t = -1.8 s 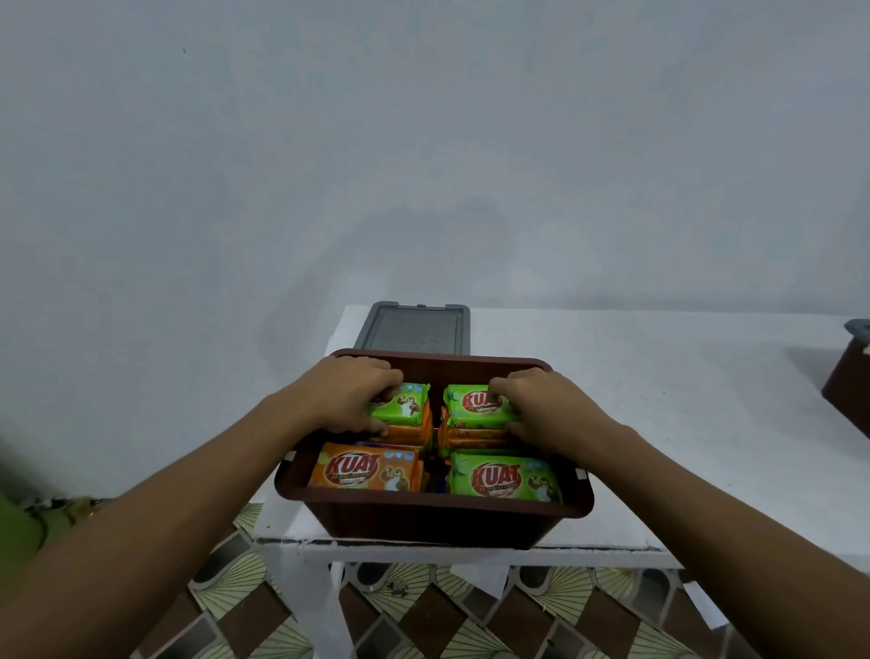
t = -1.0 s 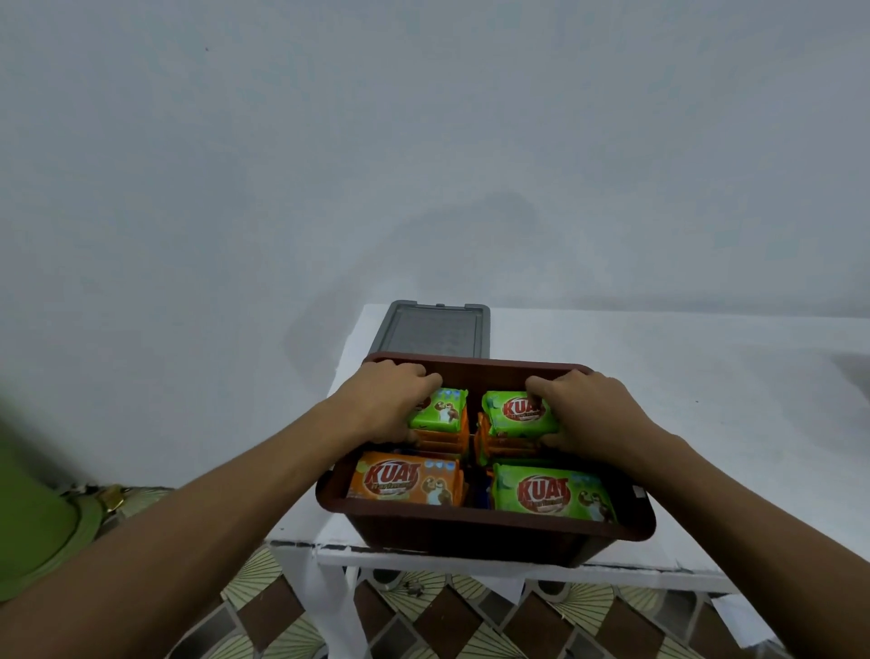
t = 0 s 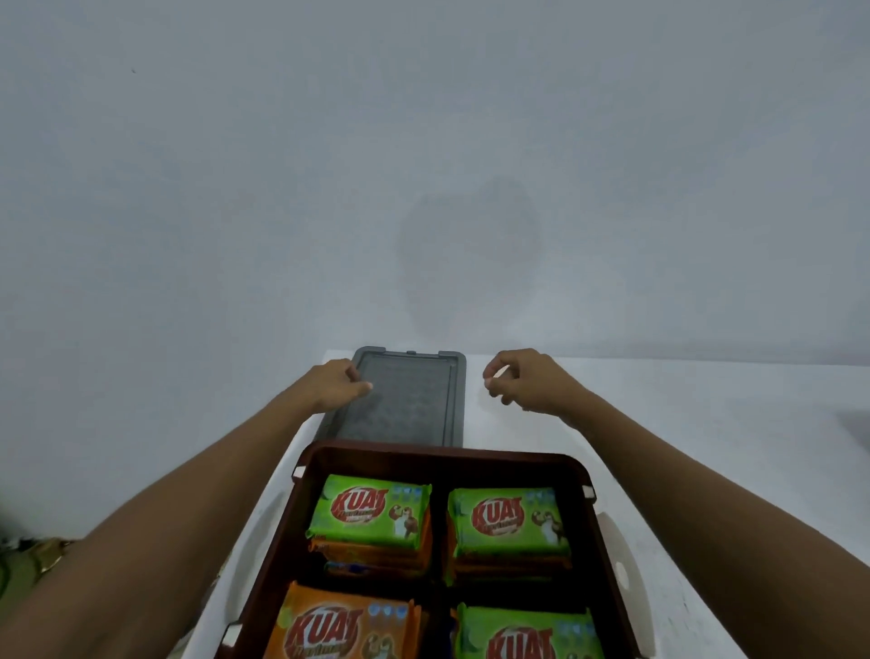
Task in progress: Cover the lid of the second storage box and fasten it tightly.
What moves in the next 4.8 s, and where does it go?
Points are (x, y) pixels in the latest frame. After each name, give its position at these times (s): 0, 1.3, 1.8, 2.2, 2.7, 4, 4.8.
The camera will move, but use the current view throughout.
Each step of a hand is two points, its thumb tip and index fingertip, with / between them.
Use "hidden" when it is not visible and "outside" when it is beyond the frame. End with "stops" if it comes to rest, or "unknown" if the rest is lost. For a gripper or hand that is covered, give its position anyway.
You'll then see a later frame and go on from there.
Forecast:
brown storage box with white label: (435, 564) (435, 564) (435, 564) (435, 564) outside (685, 593) (686, 599)
gray plastic lid: (400, 398) (446, 490) (456, 588) (449, 569) (466, 546) (684, 490) (700, 499)
left hand: (371, 384)/(358, 383) (392, 416)/(387, 382) (371, 500)/(358, 454) (334, 483)/(328, 433) (357, 470)/(348, 442) (632, 485)/(584, 424) (619, 501)/(540, 451)
right hand: (489, 381)/(486, 383) (496, 422)/(470, 405) (503, 481)/(526, 450) (557, 521)/(561, 494) (574, 505)/(586, 505) (725, 496)/(728, 427) (783, 516)/(821, 507)

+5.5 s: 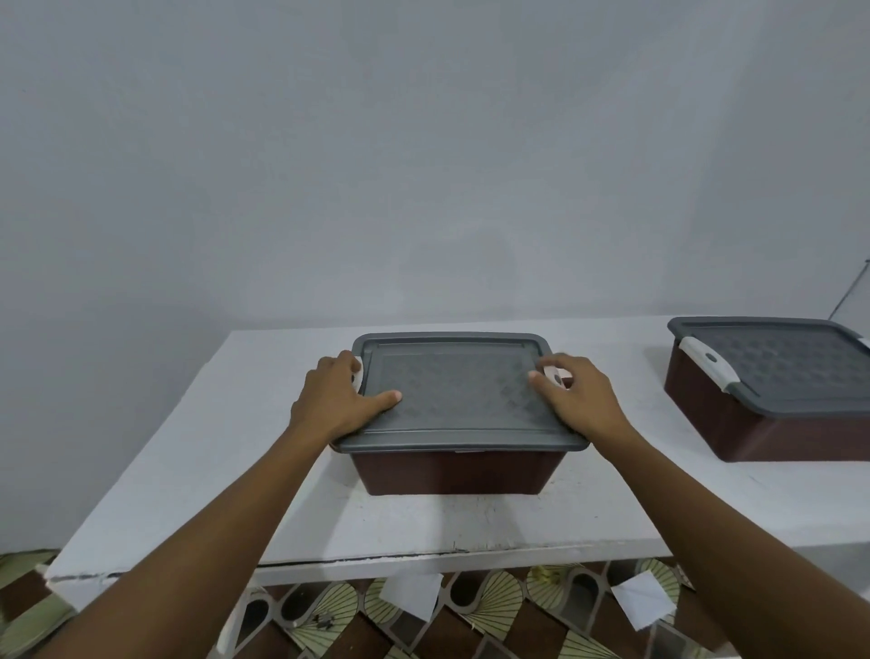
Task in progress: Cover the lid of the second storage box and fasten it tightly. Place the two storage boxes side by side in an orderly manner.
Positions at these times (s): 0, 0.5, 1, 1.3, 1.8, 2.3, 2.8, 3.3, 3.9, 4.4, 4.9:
brown storage box with white label: (458, 465) (458, 465) (458, 465) (457, 465) (458, 465) (449, 428) (426, 377) (414, 349) (413, 345) (397, 339) (397, 339)
gray plastic lid: (455, 387) (454, 392) (454, 391) (454, 385) (454, 385) (444, 359) (423, 321) (412, 299) (410, 295) (402, 293) (402, 293)
brown storage box: (761, 421) (761, 421) (761, 421) (761, 421) (761, 421) (761, 421) (761, 421) (761, 421) (761, 421) (761, 421) (742, 452)
gray plastic lid: (780, 363) (780, 363) (780, 363) (780, 363) (780, 363) (780, 363) (780, 363) (780, 363) (780, 363) (780, 363) (831, 358)
left hand: (399, 390)/(358, 367) (356, 344)/(363, 347) (367, 346)/(362, 329) (438, 401)/(416, 370) (403, 394)/(387, 389) (394, 357)/(381, 362) (372, 314)/(365, 326) (365, 292)/(360, 300) (385, 290)/(376, 306) (466, 324)/(456, 308) (706, 347)/(680, 350)
right hand: (532, 370)/(535, 362) (540, 345)/(543, 359) (529, 354)/(542, 339) (479, 395)/(490, 370) (522, 386)/(522, 395) (510, 354)/(512, 369) (482, 313)/(480, 322) (466, 289)/(464, 296) (460, 296)/(460, 300) (590, 312)/(588, 306) (824, 358)/(825, 348)

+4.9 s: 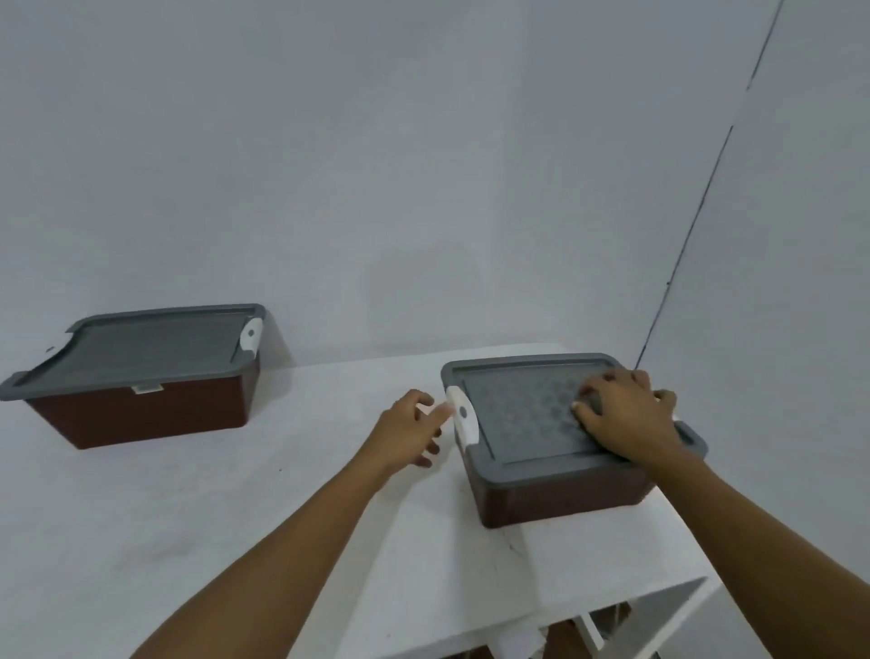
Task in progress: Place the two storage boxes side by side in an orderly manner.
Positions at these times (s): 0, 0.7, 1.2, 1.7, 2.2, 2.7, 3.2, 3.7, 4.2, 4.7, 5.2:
brown storage box with white label: (150, 405) (150, 405) (150, 405) (150, 405) (150, 405) (150, 405) (150, 405) (150, 405) (150, 405) (150, 405) (127, 405)
brown storage box: (561, 486) (427, 496) (387, 501) (387, 501) (387, 501) (387, 501) (387, 505) (378, 469) (350, 410) (338, 383) (334, 381)
gray plastic lid: (557, 412) (428, 422) (378, 414) (377, 402) (381, 431) (379, 432) (378, 431) (365, 393) (331, 342) (322, 321) (320, 320)
left hand: (450, 403)/(437, 404) (319, 424)/(330, 423) (215, 392)/(223, 392) (247, 371)/(245, 387) (285, 429)/(262, 418) (265, 417)/(270, 425) (282, 430)/(269, 411) (284, 401)/(284, 409) (275, 351)/(265, 369) (273, 326)/(263, 343) (244, 355)/(246, 329)
right hand: (577, 403)/(584, 389) (496, 404)/(511, 372) (501, 354)/(497, 357) (475, 352)/(481, 365) (465, 402)/(476, 405) (461, 405)/(480, 391) (471, 411)/(469, 397) (451, 387)/(449, 390) (411, 344)/(412, 349) (401, 323)/(397, 328) (344, 337)/(353, 342)

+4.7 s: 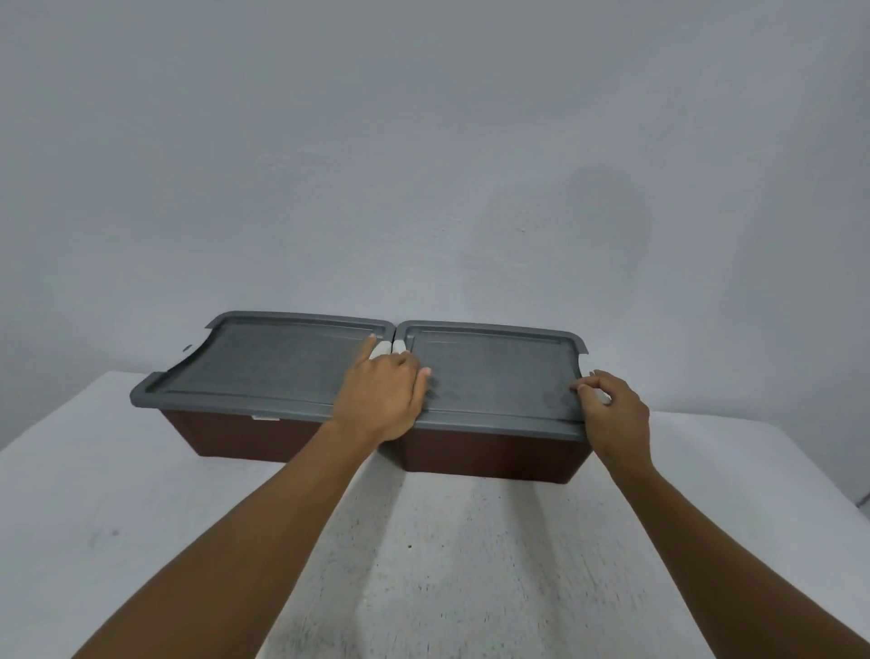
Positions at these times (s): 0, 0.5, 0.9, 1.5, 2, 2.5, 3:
brown storage box with white label: (265, 429) (259, 427) (262, 431) (261, 426) (264, 431) (256, 430) (246, 437)
gray plastic lid: (276, 363) (274, 362) (271, 362) (268, 357) (271, 359) (262, 359) (255, 368)
left hand: (425, 367)/(407, 380) (391, 406)/(392, 362) (345, 418)/(343, 377) (320, 398)/(318, 372) (288, 381)/(285, 373) (298, 412)/(300, 395) (297, 460)/(294, 396)
right hand: (585, 385)/(575, 388) (510, 397)/(516, 400) (382, 424)/(401, 395) (456, 387)/(471, 391) (516, 374)/(530, 383) (441, 428)/(460, 409) (434, 467)/(457, 415)

